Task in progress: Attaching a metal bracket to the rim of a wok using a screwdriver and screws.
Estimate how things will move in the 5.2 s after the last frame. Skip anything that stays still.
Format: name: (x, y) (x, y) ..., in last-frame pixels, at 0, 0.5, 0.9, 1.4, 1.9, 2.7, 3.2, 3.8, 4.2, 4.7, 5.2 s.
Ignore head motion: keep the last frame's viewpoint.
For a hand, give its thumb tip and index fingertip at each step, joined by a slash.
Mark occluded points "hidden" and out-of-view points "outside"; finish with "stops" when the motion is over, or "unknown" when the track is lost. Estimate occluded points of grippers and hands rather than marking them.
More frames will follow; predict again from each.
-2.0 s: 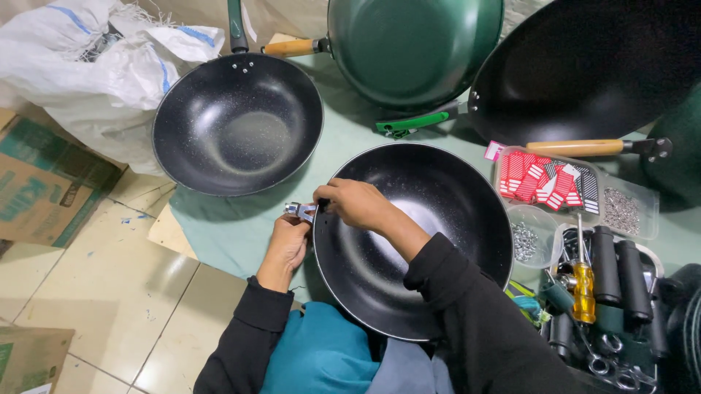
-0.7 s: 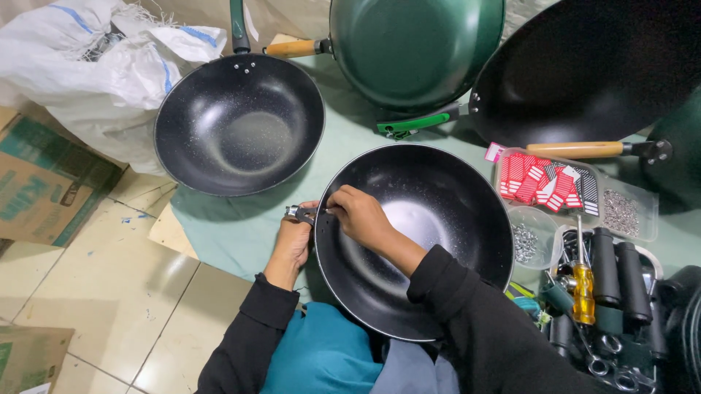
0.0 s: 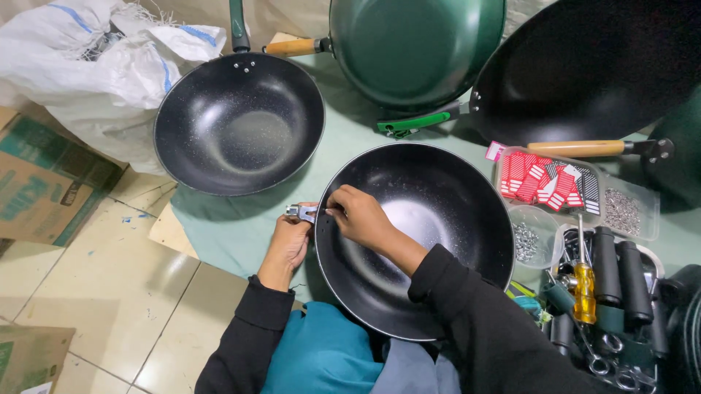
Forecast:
right hand: (330, 211)/(332, 209) (330, 211)/(332, 208) (329, 209)/(331, 206) (326, 206)/(323, 190) (329, 207)/(320, 199) (327, 211)/(315, 198) (328, 211)/(325, 191) (328, 213)/(332, 212) (327, 214)/(331, 212) (325, 212)/(330, 210) (324, 211)/(328, 197)

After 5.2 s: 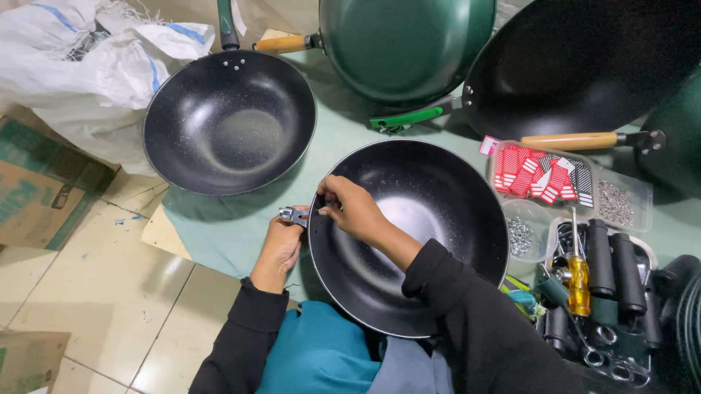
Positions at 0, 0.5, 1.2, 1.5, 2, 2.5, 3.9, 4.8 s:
right hand: (317, 210)/(321, 196) (323, 208)/(304, 200) (325, 203)/(301, 189) (325, 204)/(303, 189) (320, 209)/(323, 184) (318, 223)/(322, 208) (303, 252)/(321, 208) (300, 253)/(320, 208)

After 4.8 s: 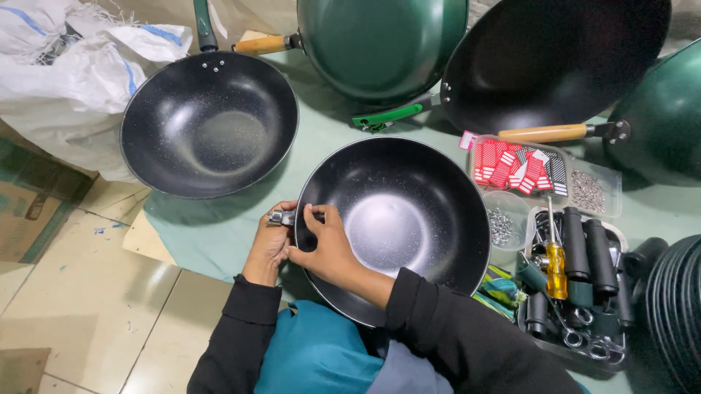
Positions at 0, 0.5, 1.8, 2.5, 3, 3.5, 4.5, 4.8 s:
right hand: (288, 252)/(306, 207) (287, 253)/(306, 206) (286, 251)/(306, 206) (308, 208)/(309, 204) stops

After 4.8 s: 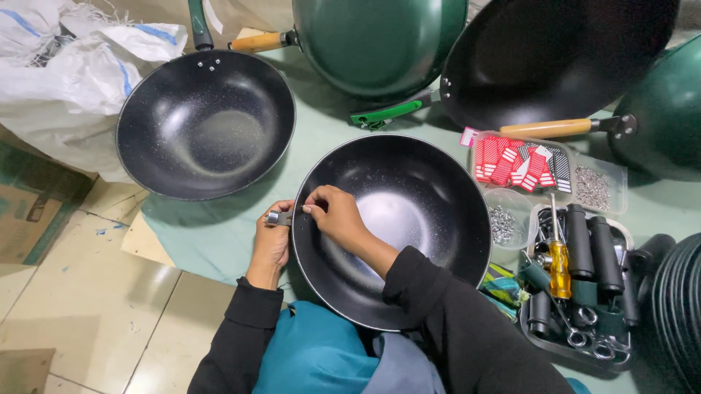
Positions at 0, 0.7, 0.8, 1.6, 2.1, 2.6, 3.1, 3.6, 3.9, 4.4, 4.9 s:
green wok with black interior: (392, 233) (391, 233) (391, 234) (390, 228) (388, 229) (380, 226) (368, 209) (429, 204) (444, 199) (452, 178) (464, 202)
metal handle bracket: (279, 218) (278, 219) (277, 219) (280, 219) (278, 221) (276, 214) (343, 161) (523, 170) (541, 173) (533, 133) (552, 185)
left hand: (300, 206)/(297, 203) (302, 212)/(297, 204) (299, 205)/(296, 199) (305, 213)/(302, 204) (304, 210)/(299, 203) (297, 199)/(293, 195) (356, 141)/(355, 131) (513, 151)/(509, 147) (528, 144)/(522, 145) (515, 111)/(516, 111) (527, 151)/(540, 152)
right hand: (305, 208)/(308, 206) (306, 207)/(309, 206) (305, 207)/(308, 206) (274, 267)/(308, 205) (297, 266)/(304, 206) (294, 257)/(299, 198) (348, 240)/(348, 160) (478, 228)/(490, 180) (499, 227)/(501, 177) (520, 173)/(502, 144) (520, 220)/(506, 200)

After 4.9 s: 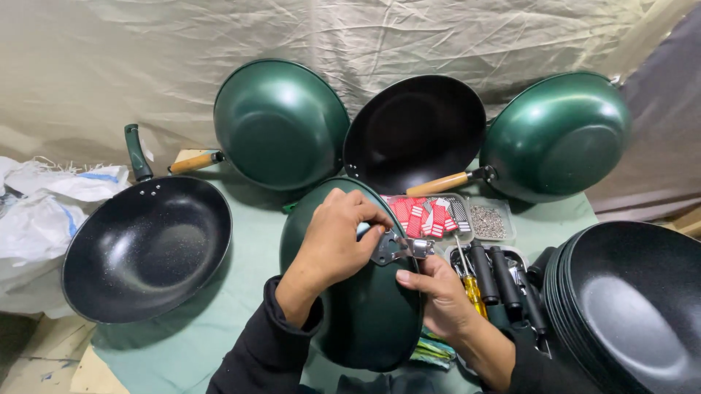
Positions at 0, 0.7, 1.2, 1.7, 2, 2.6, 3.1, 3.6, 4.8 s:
green wok with black interior: (352, 274) (359, 283) (361, 282) (363, 286) stops
metal handle bracket: (403, 248) (417, 257) (416, 253) (425, 250) (427, 252) stops
left hand: (379, 228)/(389, 227) (400, 240)/(393, 235) (400, 237)/(403, 232) (406, 244)/(408, 239) (411, 244)/(405, 235) (408, 237)/(410, 234) (414, 242)/(409, 236) (412, 239)/(412, 235) (418, 243)/(411, 234)
right hand: (398, 277)/(390, 262) (410, 286)/(402, 263) (410, 283)/(404, 256) (435, 251)/(413, 247) (416, 269)/(415, 253) (419, 265)/(416, 252) (421, 265)/(416, 254) (421, 264)/(417, 252) (421, 265)/(418, 249)

